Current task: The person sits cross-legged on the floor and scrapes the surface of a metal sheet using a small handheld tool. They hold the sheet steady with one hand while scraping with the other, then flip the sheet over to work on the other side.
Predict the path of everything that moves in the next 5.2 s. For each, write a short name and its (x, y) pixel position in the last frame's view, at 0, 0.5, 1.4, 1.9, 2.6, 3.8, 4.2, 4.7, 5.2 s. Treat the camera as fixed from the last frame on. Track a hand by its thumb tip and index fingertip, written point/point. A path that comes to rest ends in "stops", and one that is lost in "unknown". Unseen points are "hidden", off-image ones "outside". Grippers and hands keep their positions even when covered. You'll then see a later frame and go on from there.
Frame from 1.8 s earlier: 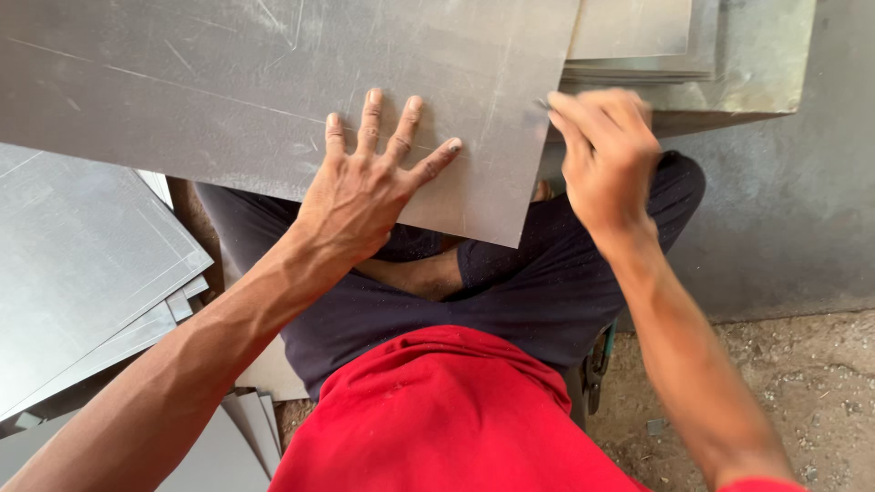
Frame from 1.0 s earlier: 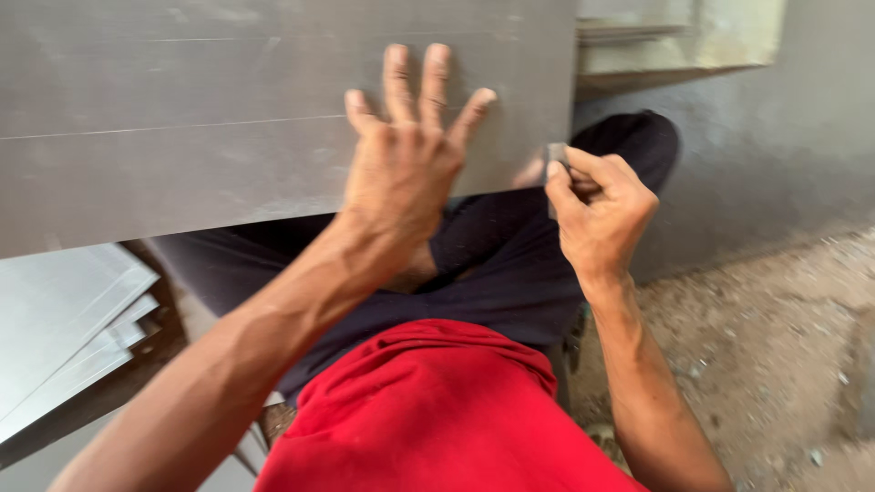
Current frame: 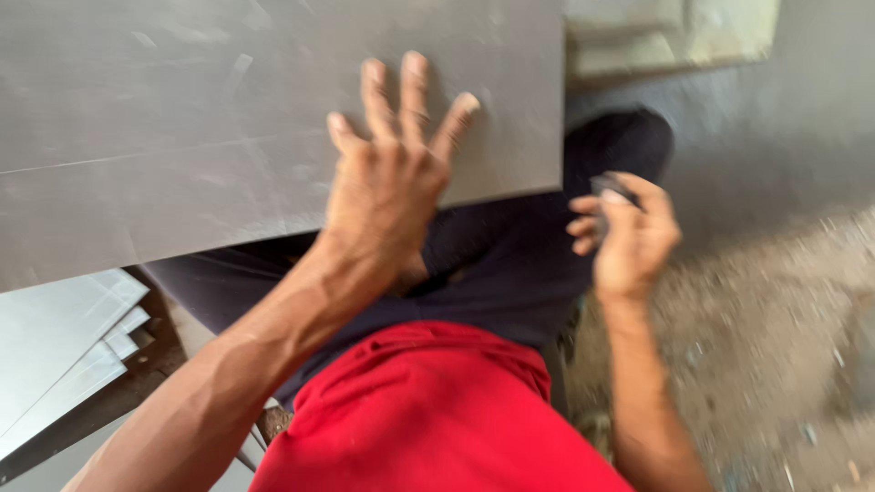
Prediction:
gray metal sheet: (273, 109) (274, 106) (218, 103) (227, 97) (259, 119) (271, 125) (258, 125) (263, 118) (254, 122)
small dark metal scraping tool: (610, 189) (465, 214) (484, 128) (488, 155) (493, 192) (511, 154) (398, 184) (517, 166) (504, 190)
left hand: (413, 167)/(462, 97) (387, 183)/(453, 107) (376, 204)/(431, 132) (354, 203)/(407, 140) (324, 196)/(372, 129) (352, 201)/(406, 112) (359, 198)/(399, 107) (362, 197)/(403, 114) (337, 199)/(380, 111)
right hand: (615, 192)/(605, 181) (513, 204)/(523, 193) (509, 145)/(508, 141) (455, 259)/(435, 245) (504, 210)/(505, 194) (522, 162)/(528, 149) (429, 178)/(435, 179) (521, 180)/(525, 167) (513, 187)/(519, 169)

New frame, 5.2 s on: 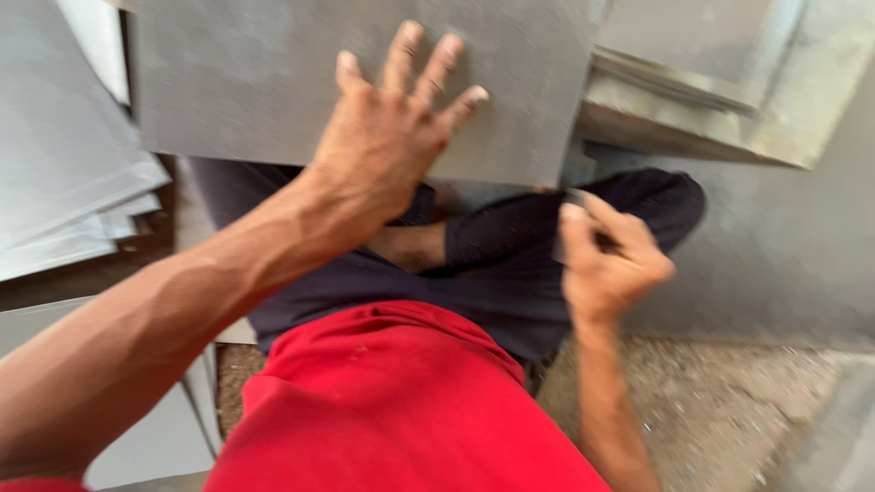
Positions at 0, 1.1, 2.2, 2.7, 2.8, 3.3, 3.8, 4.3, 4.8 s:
gray metal sheet: (362, 61) (325, 59) (306, 107) outside outside outside outside outside outside
small dark metal scraping tool: (571, 208) (481, 227) (515, 216) (298, 281) (301, 299) (301, 299) (301, 299) (301, 299) (314, 272)
left hand: (401, 165)/(475, 93) (324, 181)/(391, 127) (264, 232)/(277, 247) outside/(33, 361) (203, 354)/(201, 318) outside outside/(526, 477) (216, 239)/(216, 227) (141, 211)/(145, 214)
right hand: (578, 208)/(590, 192) (501, 193)/(491, 183) (481, 208)/(495, 218) (278, 311)/(279, 253) (315, 328)/(318, 243) outside/(530, 397) (548, 466)/(499, 370) (401, 294)/(391, 283) (324, 290)/(313, 253)

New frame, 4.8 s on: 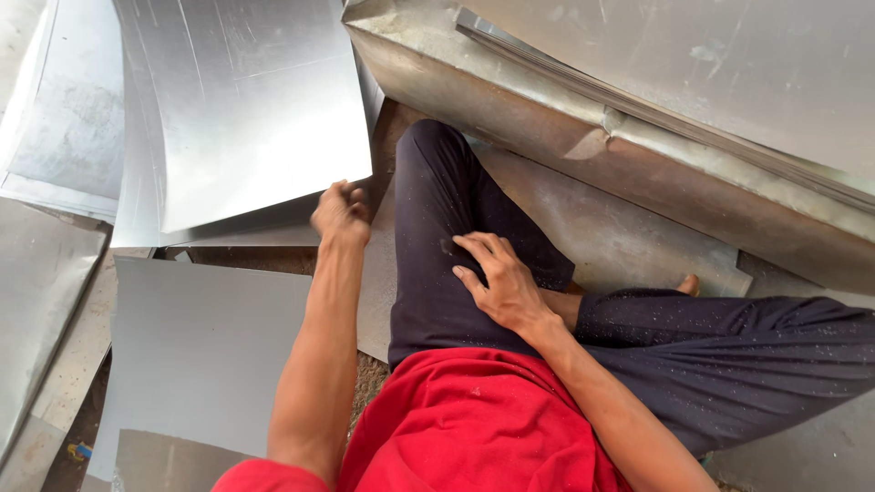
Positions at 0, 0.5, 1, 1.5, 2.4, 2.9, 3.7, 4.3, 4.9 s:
gray metal sheet: (253, 89) (411, 143) stops
gray metal sheet: (711, 61) (711, 61) (711, 61) (738, 14) (533, 93) (538, 103) (580, 104) (585, 98) (592, 78)
small dark metal scraping tool: (457, 246) (470, 274) (514, 313) (609, 307) (719, 199) (721, 221) (788, 256) (780, 300) (793, 306)
left hand: (341, 184)/(343, 186) (571, 330)/(532, 312) (671, 261)/(629, 218) outside (545, 234)/(654, 197) (550, 260)/(656, 217) (617, 228)/(742, 179) (608, 221)/(721, 184) (574, 181)/(683, 166)
right hand: (455, 268)/(456, 236) (468, 279)/(465, 267) (511, 320)/(510, 307) (606, 315)/(616, 295) (727, 216)/(733, 201) (748, 234)/(729, 237) (750, 249)/(760, 244) (773, 321)/(783, 310) (786, 300)/(805, 290)

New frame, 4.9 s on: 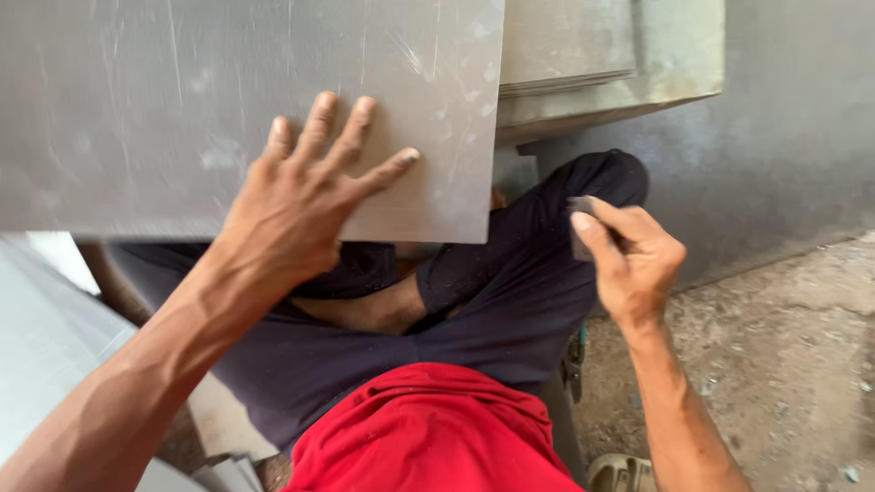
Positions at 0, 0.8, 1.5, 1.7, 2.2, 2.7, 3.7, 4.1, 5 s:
gray metal sheet: (253, 109) (207, 117) (263, 125) (272, 129) (249, 136) (299, 128) (277, 131) (238, 145) (240, 154)
small dark metal scraping tool: (581, 219) (530, 192) (487, 169) (443, 139) (474, 166) (507, 194) (390, 239) (478, 170) (538, 242)
left hand: (334, 209)/(421, 140) (341, 223)/(396, 152) (318, 251)/(368, 183) (321, 235)/(363, 176) (319, 252)/(362, 173) (379, 223)/(430, 144) (382, 233)/(431, 131) (297, 239)/(360, 177) (147, 305)/(269, 255)
right hand: (575, 210)/(584, 192) (463, 217)/(454, 207) (500, 198)/(502, 180) (461, 137)/(452, 136) (453, 230)/(444, 220) (500, 187)/(507, 174) (424, 255)/(442, 233) (495, 194)/(497, 185) (535, 256)/(530, 249)

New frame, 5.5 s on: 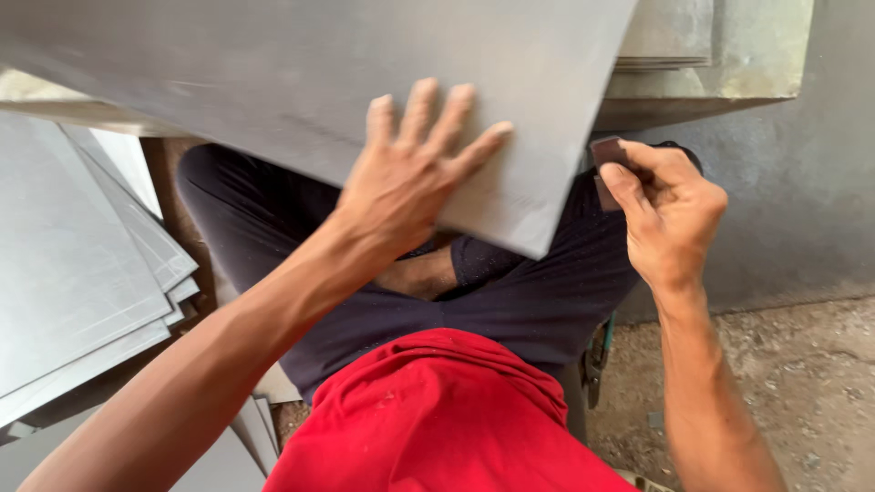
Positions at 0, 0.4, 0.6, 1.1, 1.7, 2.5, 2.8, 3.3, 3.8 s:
gray metal sheet: (342, 82) (338, 68) (339, 70) (336, 85) (362, 88) (331, 82) (329, 85) (314, 82) (302, 89)
small dark metal scraping tool: (608, 161) (584, 73) (578, 127) (568, 226) (702, 188) (622, 205) (589, 113) hidden hidden
left hand: (422, 185)/(496, 127) (428, 179)/(512, 117) (447, 175)/(518, 113) (466, 182)/(532, 103) (486, 161)/(560, 93) (451, 152)/(523, 93) (445, 161)/(511, 111) (442, 162)/(502, 110) (398, 183)/(451, 143)
right hand: (614, 173)/(627, 154) (599, 96)/(589, 96) (585, 160)/(567, 154) (577, 231)/(578, 243) (691, 141)/(695, 133) (611, 197)/(621, 185) (588, 129)/(591, 120) (555, 136)/(540, 136) (519, 253)/(509, 256)

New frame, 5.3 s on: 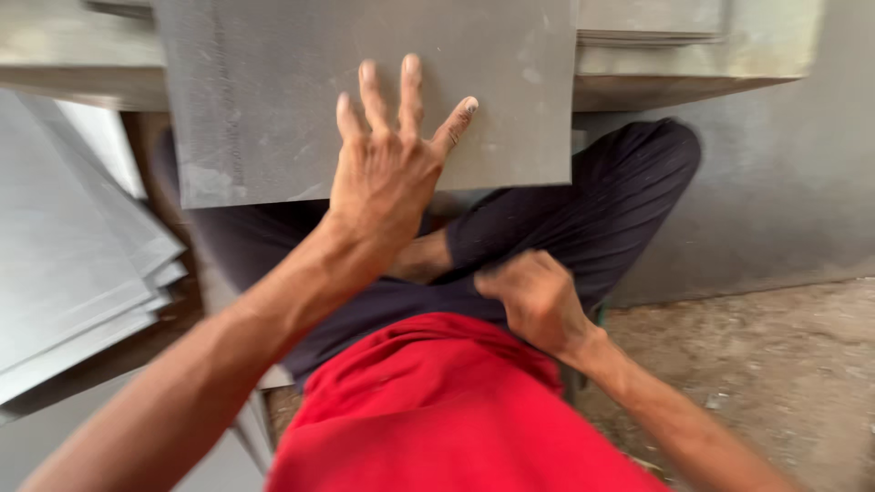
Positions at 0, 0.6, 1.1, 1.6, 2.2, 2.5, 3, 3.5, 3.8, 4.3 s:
gray metal sheet: (369, 75) (375, 81) (386, 67) (374, 58) (362, 31) outside (315, 5) (79, 160) outside outside
small dark metal scraping tool: hidden (475, 158) (592, 177) (624, 204) (591, 210) (574, 213) (547, 218) (442, 245) (280, 328) (438, 270)
left hand: (409, 175)/(475, 103) (434, 176)/(502, 92) (431, 163)/(503, 98) (390, 173)/(471, 113) (354, 196)/(433, 127) (324, 192)/(410, 128) (398, 276)/(415, 260) (218, 328)/(237, 311) (24, 353)/(24, 350) (69, 262)/(17, 233)
right hand: (512, 282)/(500, 277) (500, 164)/(511, 161) (602, 187)/(610, 173) (614, 183)/(619, 173) (537, 157)/(520, 158) (499, 273)/(485, 260) (526, 221)/(531, 235) (402, 270)/(412, 265) (247, 355)/(246, 352) (411, 280)/(402, 268)

